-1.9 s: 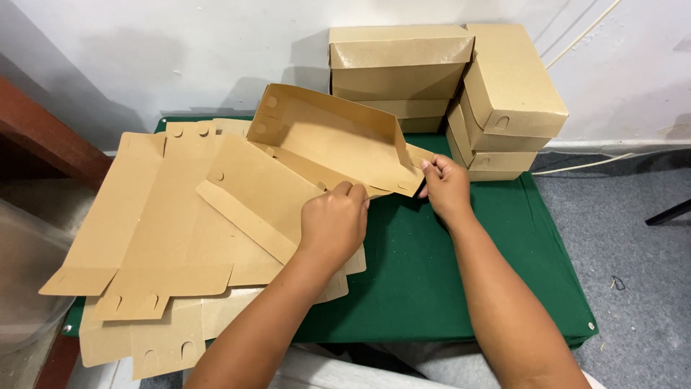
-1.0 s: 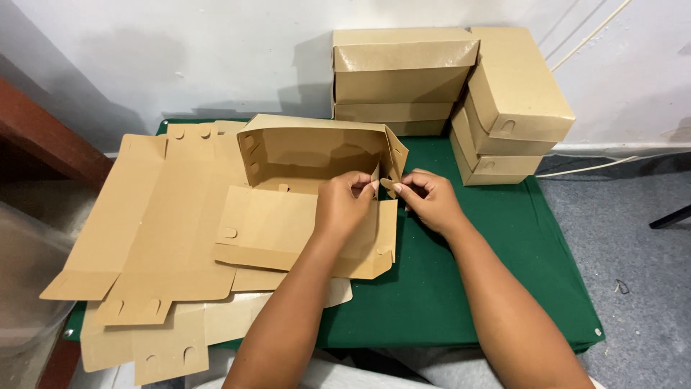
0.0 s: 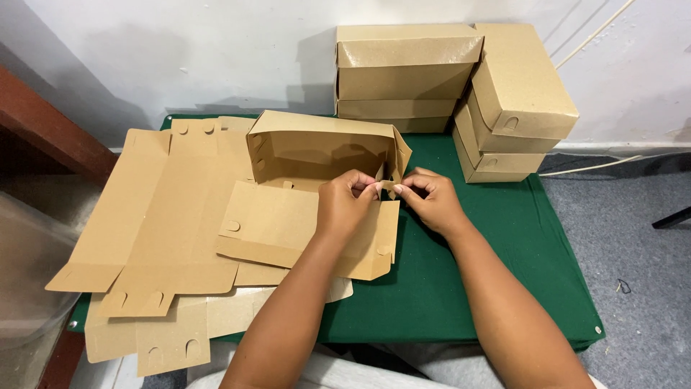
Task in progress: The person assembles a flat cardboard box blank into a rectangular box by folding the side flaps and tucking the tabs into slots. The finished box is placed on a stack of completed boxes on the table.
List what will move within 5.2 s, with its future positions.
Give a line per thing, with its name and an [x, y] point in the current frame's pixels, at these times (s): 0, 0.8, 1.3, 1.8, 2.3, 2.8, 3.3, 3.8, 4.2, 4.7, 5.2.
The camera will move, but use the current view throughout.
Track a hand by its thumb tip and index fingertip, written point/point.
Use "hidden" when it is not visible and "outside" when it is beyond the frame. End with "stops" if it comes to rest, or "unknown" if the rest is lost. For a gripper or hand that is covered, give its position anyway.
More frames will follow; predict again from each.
left hand: [377, 187]/[376, 185] [381, 191]/[381, 187] [382, 194]/[387, 185] [384, 191]/[389, 180] [379, 173]/[375, 166] [378, 180]/[373, 177] [378, 183]/[376, 180] [377, 185]/[375, 181] [381, 184]/[377, 181] [384, 185]/[380, 179] [383, 182]/[383, 176]
right hand: [397, 188]/[400, 195] [390, 193]/[391, 197] [392, 192]/[395, 192] [399, 181]/[413, 157] [398, 179]/[398, 166] [397, 181]/[396, 175] [397, 183]/[395, 181] [396, 183]/[393, 183] [396, 185]/[394, 180] [398, 179]/[398, 180] [399, 173]/[398, 175]

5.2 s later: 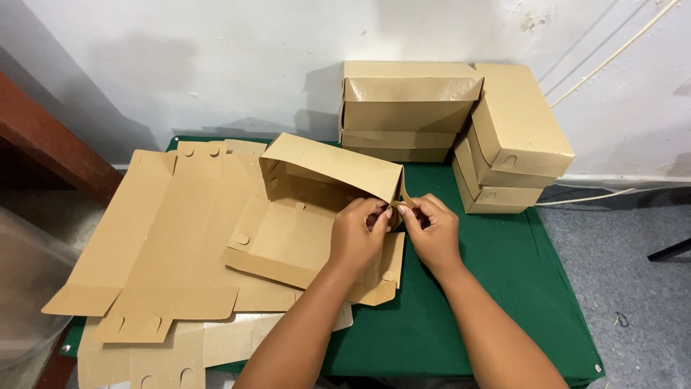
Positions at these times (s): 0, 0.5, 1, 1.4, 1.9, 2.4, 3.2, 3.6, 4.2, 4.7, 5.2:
left hand: [386, 214]/[386, 207] [387, 214]/[385, 208] [395, 209]/[390, 204] [387, 205]/[396, 188] [391, 210]/[390, 193] [392, 211]/[391, 197] [389, 210]/[392, 197] [389, 208]/[391, 196] [388, 207]/[384, 189] stops

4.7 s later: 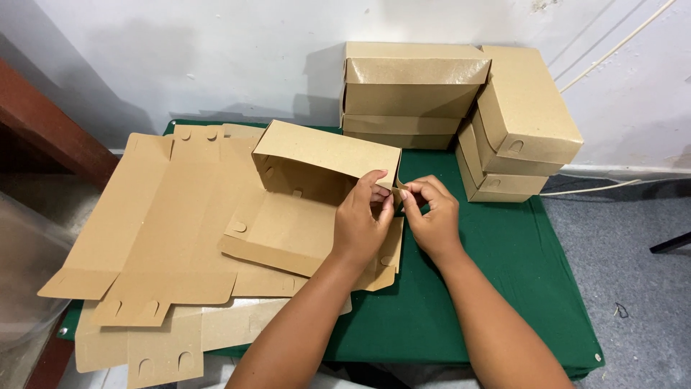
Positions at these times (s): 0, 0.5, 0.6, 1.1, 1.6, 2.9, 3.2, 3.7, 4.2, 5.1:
brown cardboard box with hinged lid: [316, 200] [318, 201] [317, 201] [314, 201] [316, 200] [309, 200] [305, 201] [312, 198] [332, 206] [322, 161]
left hand: [388, 199]/[385, 172] [389, 200]/[385, 173] [389, 198]/[381, 170] [387, 201]/[375, 169] [383, 191]/[377, 183] [390, 193]/[382, 175] [378, 185]/[373, 183] [393, 191]/[397, 177] [314, 170]/[324, 155] [341, 216]/[353, 190]
right hand: [405, 189]/[403, 192] [401, 191]/[399, 194] [401, 192]/[400, 193] [401, 195]/[399, 195] [406, 190]/[406, 195] [396, 200]/[382, 182] [395, 200]/[377, 186] [391, 208]/[396, 168] [406, 196]/[376, 183] [407, 192]/[403, 186]

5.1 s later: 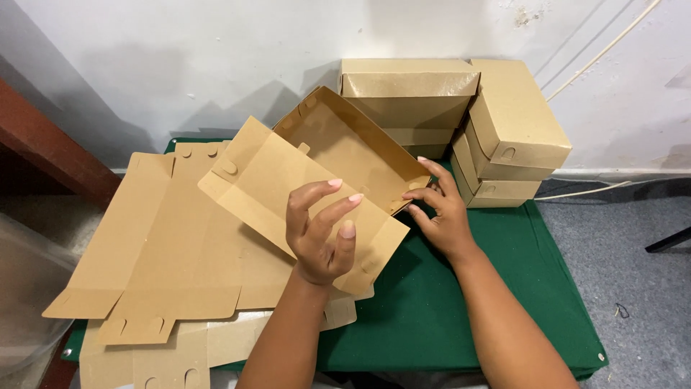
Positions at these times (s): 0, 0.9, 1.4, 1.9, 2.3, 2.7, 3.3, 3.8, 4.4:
brown cardboard box with hinged lid: [324, 173] [343, 177] [347, 179] [345, 178] [341, 178] [339, 175] stops
left hand: [347, 225]/[358, 200] [402, 260]/[396, 230] [407, 222]/[394, 216] [406, 229]/[400, 219] [395, 219]/[394, 217] [388, 221]/[389, 212] [387, 222]/[390, 207] stops
right hand: [408, 200]/[403, 195] [429, 190]/[430, 182] [435, 199]/[429, 221] [418, 199]/[422, 215] [413, 207]/[420, 221] [410, 211]/[413, 220] [407, 209]/[411, 219] [404, 217]/[409, 218] [403, 213]/[406, 215]

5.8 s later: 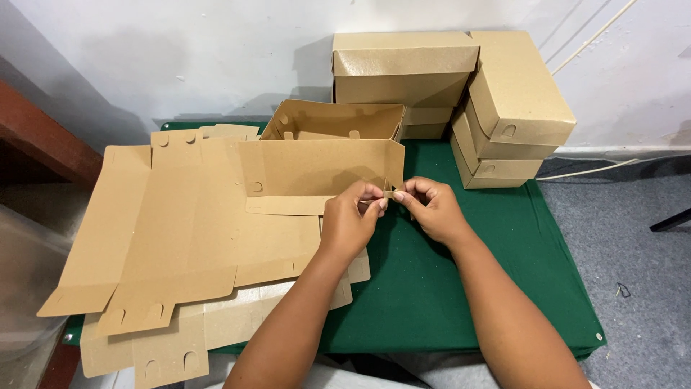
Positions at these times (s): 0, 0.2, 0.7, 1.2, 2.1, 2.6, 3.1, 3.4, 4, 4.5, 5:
brown cardboard box with hinged lid: [324, 155] [324, 154] [322, 156] [321, 157] [317, 159] [318, 160] [324, 167] [347, 177] [281, 180] [299, 169] [302, 178]
left hand: [379, 204]/[382, 196] [379, 203]/[381, 197] [382, 201]/[384, 187] [384, 201]/[385, 185] [379, 203]/[376, 184] [378, 201]/[377, 180] [352, 178]/[358, 160] [324, 174]/[319, 151] [272, 199]/[259, 193] [321, 186]/[300, 166] [380, 251]/[363, 208]
right hand: [398, 194]/[399, 199] [397, 192]/[398, 197] [393, 195]/[391, 199] [396, 194]/[395, 197] [386, 208]/[381, 200] [394, 197]/[389, 197] [402, 197]/[403, 187] [432, 174]/[432, 159] [400, 189]/[398, 170] [396, 199]/[392, 181] [404, 189]/[400, 167]

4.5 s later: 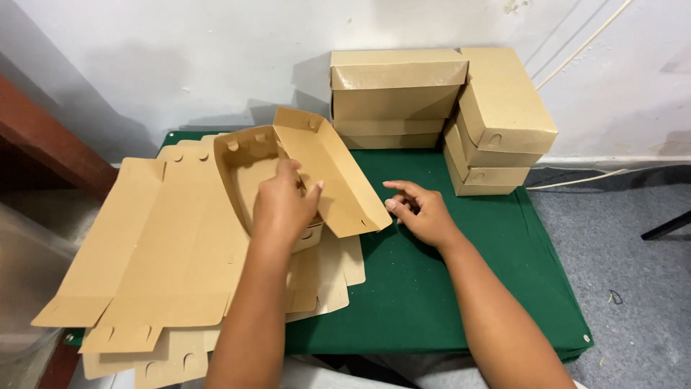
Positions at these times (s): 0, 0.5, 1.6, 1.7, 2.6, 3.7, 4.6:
brown cardboard box with hinged lid: [297, 173] [300, 182] [308, 172] [306, 166] [331, 154] [331, 147] [330, 146]
left hand: [317, 189]/[298, 171] [373, 252]/[357, 210] [378, 163]/[384, 171] [371, 157]/[377, 167] [404, 162]/[393, 163] [394, 172]/[390, 168] [393, 173]/[393, 173]
right hand: [389, 203]/[385, 185] [396, 193]/[393, 172] [396, 183]/[392, 166] [395, 185]/[412, 153] [422, 164]/[416, 163] [417, 169]/[414, 172] [403, 172]/[406, 169]

